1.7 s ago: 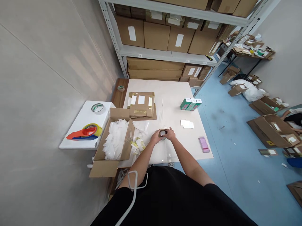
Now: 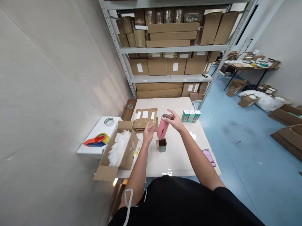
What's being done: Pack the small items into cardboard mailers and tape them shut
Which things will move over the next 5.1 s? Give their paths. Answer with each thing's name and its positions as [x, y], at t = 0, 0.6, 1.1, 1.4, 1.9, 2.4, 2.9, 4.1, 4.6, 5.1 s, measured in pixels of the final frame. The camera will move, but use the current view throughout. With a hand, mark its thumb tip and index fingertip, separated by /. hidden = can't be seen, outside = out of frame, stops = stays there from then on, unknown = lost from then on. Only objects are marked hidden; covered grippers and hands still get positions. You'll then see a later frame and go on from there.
pink tumbler: [163, 127] [165, 127] [164, 126] [164, 126] [162, 127] [167, 129] [166, 131] [161, 137] [162, 141] hidden
left hand: [154, 128]/[149, 121] [166, 122]/[156, 112] [167, 121]/[151, 108] [167, 121]/[151, 109] [165, 122]/[151, 111] [169, 125]/[154, 115] [168, 126]/[160, 117] [162, 139]/[162, 133] [163, 146]/[163, 144] [160, 143]/[158, 140]
right hand: [164, 119]/[166, 110] [169, 123]/[168, 115] [164, 133]/[168, 117] [164, 133]/[171, 117] [163, 136]/[168, 118] [166, 139]/[172, 121] [166, 141]/[171, 125] [167, 149]/[164, 142] stops

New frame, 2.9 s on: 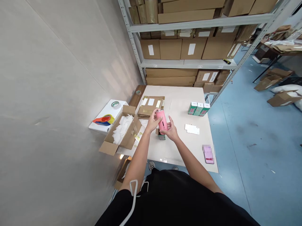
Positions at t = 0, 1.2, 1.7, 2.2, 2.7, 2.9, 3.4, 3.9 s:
pink tumbler: [162, 121] [159, 127] [160, 130] hidden hidden hidden hidden hidden
left hand: [163, 117]/[157, 106] [160, 128]/[161, 122] [161, 135]/[161, 133] [159, 131]/[158, 129] [157, 132]/[159, 127] [157, 134]/[159, 130] stops
right hand: [160, 131]/[169, 116] [165, 138]/[163, 132] [164, 139]/[164, 132] [164, 139]/[164, 131] [163, 143]/[162, 133] stops

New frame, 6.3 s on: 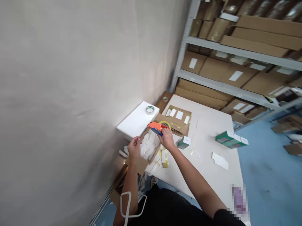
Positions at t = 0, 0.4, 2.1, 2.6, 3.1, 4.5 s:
orange and blue tape dispenser: [159, 127] [203, 150] [223, 191] stops
brown cardboard mailer with white labels: [178, 118] [178, 118] [178, 117] [180, 118] [181, 119] [189, 156]
left hand: [140, 138]/[140, 137] [184, 141]/[183, 140] [173, 114]/[173, 113] unknown
right hand: [158, 134]/[159, 131] [200, 156]/[201, 153] [190, 133]/[190, 128] unknown

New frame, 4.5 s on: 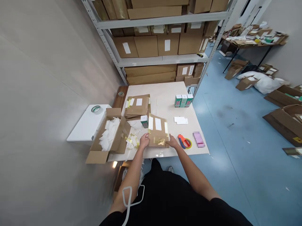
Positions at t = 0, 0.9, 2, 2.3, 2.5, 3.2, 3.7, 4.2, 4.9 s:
brown cardboard mailer with white labels: [158, 131] [167, 137] [159, 135] [159, 135] [161, 136] [160, 137] [161, 134] [162, 131] [162, 139]
left hand: [149, 139]/[149, 133] [155, 125]/[152, 122] [154, 136]/[148, 127] [152, 135]/[149, 128] [152, 133]/[152, 131] [154, 133]/[148, 131] [156, 131]/[151, 128] [157, 128]/[152, 125] [157, 135]/[152, 132]
right hand: [165, 142]/[167, 134] [179, 146]/[177, 143] [168, 140]/[168, 134] [168, 139]/[168, 134] [168, 137]/[169, 133] [168, 138]/[171, 132] unknown

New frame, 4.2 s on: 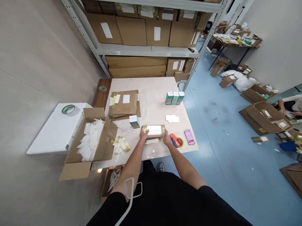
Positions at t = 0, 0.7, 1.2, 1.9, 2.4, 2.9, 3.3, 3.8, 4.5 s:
orange and blue tape dispenser: [176, 141] [176, 141] [177, 138] [176, 139] [181, 126] [159, 132] stops
brown cardboard mailer with white labels: [154, 132] [155, 140] [156, 139] [157, 135] [156, 132] [154, 134] stops
left hand: [148, 130]/[142, 126] [149, 136]/[143, 133] [148, 135]/[142, 131] [150, 133]/[145, 129] [153, 130]/[147, 126] [153, 130]/[148, 126] [148, 127]/[149, 126] [156, 123]/[157, 130] [151, 118]/[151, 116]
right hand: [161, 134]/[164, 128] [162, 141]/[165, 135] [173, 137]/[174, 131] [173, 142]/[176, 140] [181, 131]/[180, 130] [159, 136]/[162, 137] [161, 137]/[164, 137] stops

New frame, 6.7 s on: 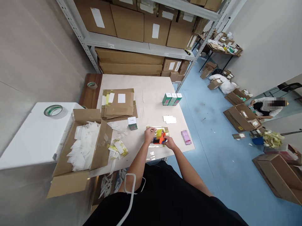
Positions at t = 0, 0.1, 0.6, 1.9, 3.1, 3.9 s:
orange and blue tape dispenser: [160, 137] [161, 136] [161, 135] [156, 133] stops
left hand: [155, 127]/[154, 129] [153, 124]/[152, 125] [145, 127]/[145, 127] [147, 135]/[146, 137] [146, 137]/[144, 137] [153, 139]/[150, 129]
right hand: [161, 142]/[163, 141] [161, 141]/[164, 141] [164, 135]/[165, 137] [157, 130]/[160, 131] [156, 131]/[159, 131] [155, 132]/[160, 132]

